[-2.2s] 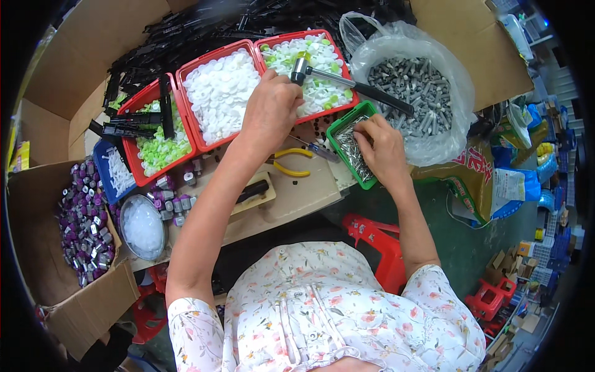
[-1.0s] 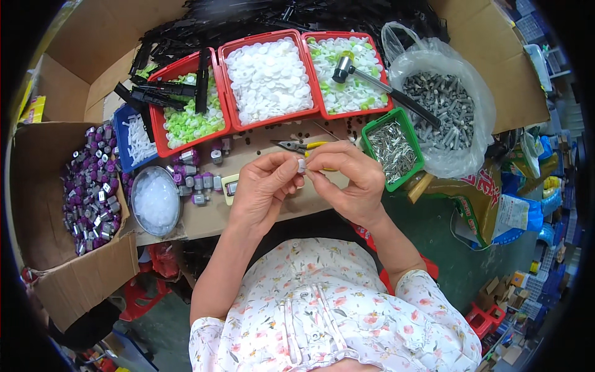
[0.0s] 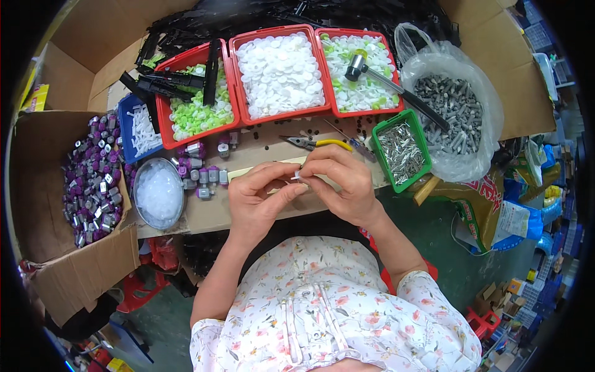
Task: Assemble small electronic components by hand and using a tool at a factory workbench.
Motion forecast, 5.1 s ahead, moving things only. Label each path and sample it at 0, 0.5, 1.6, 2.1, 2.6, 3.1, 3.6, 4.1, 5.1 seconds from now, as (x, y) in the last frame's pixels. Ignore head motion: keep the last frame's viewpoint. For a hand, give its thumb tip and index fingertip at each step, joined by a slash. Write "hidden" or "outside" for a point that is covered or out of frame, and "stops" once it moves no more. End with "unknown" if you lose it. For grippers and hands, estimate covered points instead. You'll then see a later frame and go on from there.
small white plastic gear: (297, 176) (282, 178) (272, 177) (266, 180) (268, 179) stops
thin metal pin: (297, 179) (283, 180) hidden hidden hidden hidden hidden hidden hidden
white plastic cross-shaped rod: hidden hidden hidden hidden hidden hidden hidden (139, 139) (124, 106)
left hand: (301, 189)/(297, 163) (287, 189)/(281, 169) (268, 195)/(261, 178) (275, 201)/(272, 186) (275, 197)/(274, 185) (268, 194)/(268, 183) (266, 198)/(262, 184) (144, 141)/(141, 134) (121, 104)/(126, 104)
right hand: (308, 179)/(307, 170) (294, 183)/(292, 174) (287, 183)/(281, 176) (282, 182)/(278, 176) (286, 184)/(277, 173) (305, 175)/(294, 163) (449, 140)/(444, 129) (455, 124)/(459, 118) (424, 131)/(425, 123)

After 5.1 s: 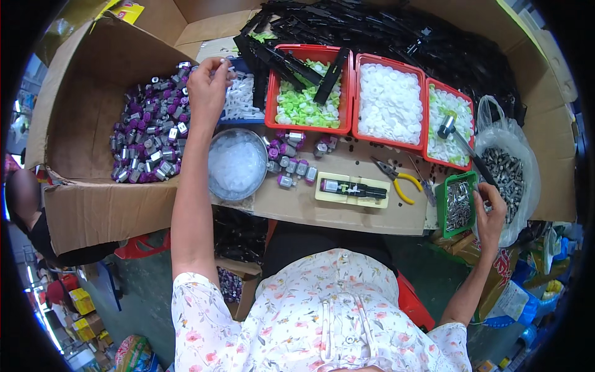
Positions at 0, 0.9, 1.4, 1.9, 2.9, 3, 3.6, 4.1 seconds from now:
white plastic cross-shaped rod: (226, 64) (220, 160) (305, 180) (341, 196) (357, 200) (356, 201) (358, 188) (356, 187)
small gray plastic sleeve: hidden hidden (374, 196) (359, 199) (373, 204) (373, 205) (376, 193) (374, 191)
left hand: (224, 61)/(228, 64) (214, 171)/(220, 162) (291, 187)/(292, 173) (329, 199)/(332, 187) (344, 206)/(354, 189) (345, 206)/(354, 191) (342, 200)/(346, 187) (344, 203)/(351, 191)
right hand: (478, 193)/(481, 186) (459, 191)/(462, 182) (379, 204)/(380, 191) (366, 208)/(367, 196) (376, 218)/(379, 198) (376, 220)/(379, 200) (383, 208)/(387, 193) (380, 207)/(382, 191)

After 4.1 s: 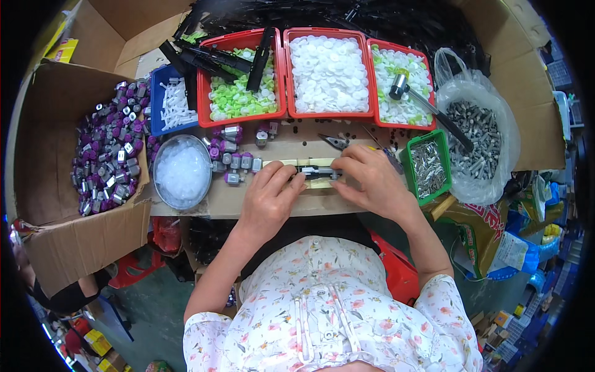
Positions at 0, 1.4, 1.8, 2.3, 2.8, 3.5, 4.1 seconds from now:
white plastic cross-shaped rod: (308, 170) (309, 172) (313, 172) (312, 171) (311, 170) (316, 164) (334, 143)
small gray plastic sleeve: (327, 171) (330, 171) (330, 171) (333, 171) (334, 171) (327, 185) hidden
left hand: (299, 189)/(302, 175) (298, 179)/(299, 167) (303, 179)/(305, 166) (304, 180)/(306, 165) (303, 180)/(301, 161) (315, 193)/(317, 177) (286, 165)/(285, 150)
right hand: (338, 186)/(337, 168) (393, 22)/(392, 14) (390, 26)/(390, 15) (348, 176)/(347, 164) (349, 172)/(347, 163) (336, 192)/(327, 188) (371, 147)/(370, 142)

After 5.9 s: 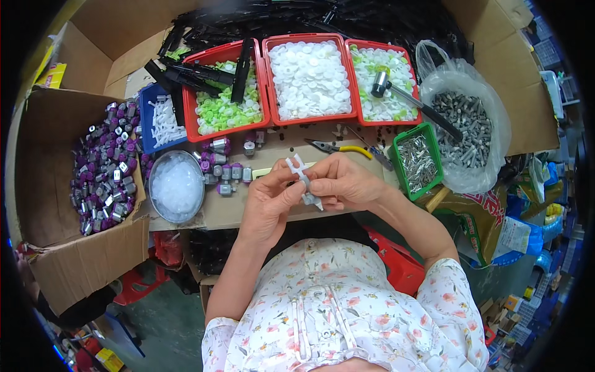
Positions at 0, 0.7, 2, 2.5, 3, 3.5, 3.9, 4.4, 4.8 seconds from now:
white plastic cross-shaped rod: (297, 168) (289, 165) (303, 167) (307, 162) (312, 161) (306, 158) (297, 160) (307, 168) (303, 174)
small gray plastic sleeve: (309, 191) (306, 186) (313, 188) (314, 182) (320, 181) (317, 181) (318, 176) (327, 172) (322, 173)
left hand: (300, 187)/(304, 170) (300, 182)/(301, 171) (313, 188)/(315, 184) (316, 183)/(319, 179) (320, 185)/(325, 181) (315, 177)/(320, 171) (308, 172)/(316, 164) (284, 190)/(277, 168) (284, 187)/(281, 170)
right hand: (307, 185)/(305, 199) (314, 188)/(317, 179) (322, 196)/(333, 197) (327, 194)/(334, 192) (328, 199)/(339, 195) (325, 187)/(336, 201) (323, 190)/(324, 174) (342, 177)/(340, 165) (345, 178)/(337, 169)

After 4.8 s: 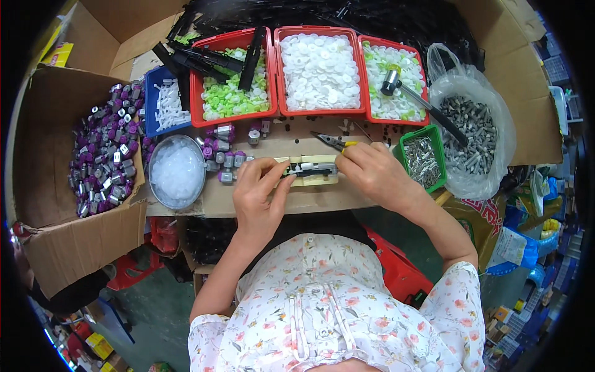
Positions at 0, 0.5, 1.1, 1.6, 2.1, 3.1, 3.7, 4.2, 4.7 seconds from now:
long black plastic cover: hidden hidden hidden hidden (315, 123) (297, 171) (286, 170) (303, 169) (307, 168)
left hand: (287, 178)/(285, 161) (295, 175)/(296, 160) (294, 177)/(294, 162) (282, 168)/(280, 152) (285, 143)/(294, 122) (252, 155)/(248, 137) (262, 169)/(259, 154) (298, 187)/(297, 165) (301, 187)/(298, 164)
right hand: (349, 173)/(341, 163) (343, 177)/(336, 164) (370, 26)/(368, 18) outside (337, 92)/(329, 83) (312, 183)/(310, 163) (307, 180)/(302, 163) (371, 133)/(370, 116) (440, 115)/(441, 103)

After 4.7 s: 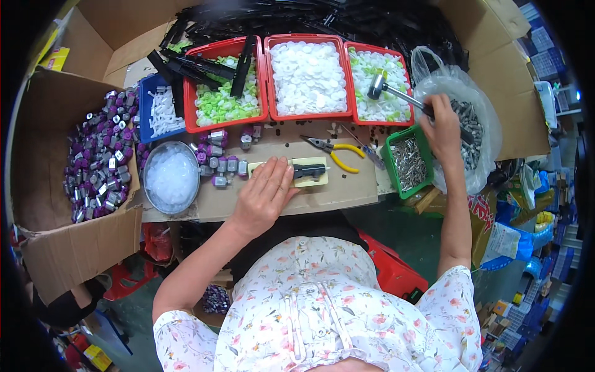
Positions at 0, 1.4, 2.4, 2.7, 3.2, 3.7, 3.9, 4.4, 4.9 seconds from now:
small mallet with black grip: (421, 106) (371, 194) (336, 185) (351, 185) (375, 193) (404, 103) stops
yellow-handled pliers: (332, 148) (332, 148) (332, 148) (332, 148) (332, 148) (332, 148) (332, 148) (337, 148) (324, 168)
long black plastic cover: (297, 171) (289, 170) (289, 170) (289, 170) (289, 170) (299, 169) (295, 162) (273, 183) (278, 185)
black plastic housing with motor: hidden hidden hidden hidden hidden hidden (295, 165) (272, 184) (277, 187)
left hand: (292, 189)/(288, 167) (290, 186)/(287, 167) (301, 200)/(296, 181) (297, 198)/(294, 178) (295, 192)/(293, 177) (292, 180)/(294, 162) (286, 174)/(287, 154) (277, 169)/(275, 147) (288, 185)/(287, 163)
right hand: (425, 114)/(425, 103) (371, 201)/(366, 181) (337, 192)/(326, 169) (347, 191)/(342, 165) (372, 199)/(368, 182) (398, 105)/(402, 95) (365, 145)/(370, 132) (351, 159)/(348, 151) (341, 180)/(331, 169)

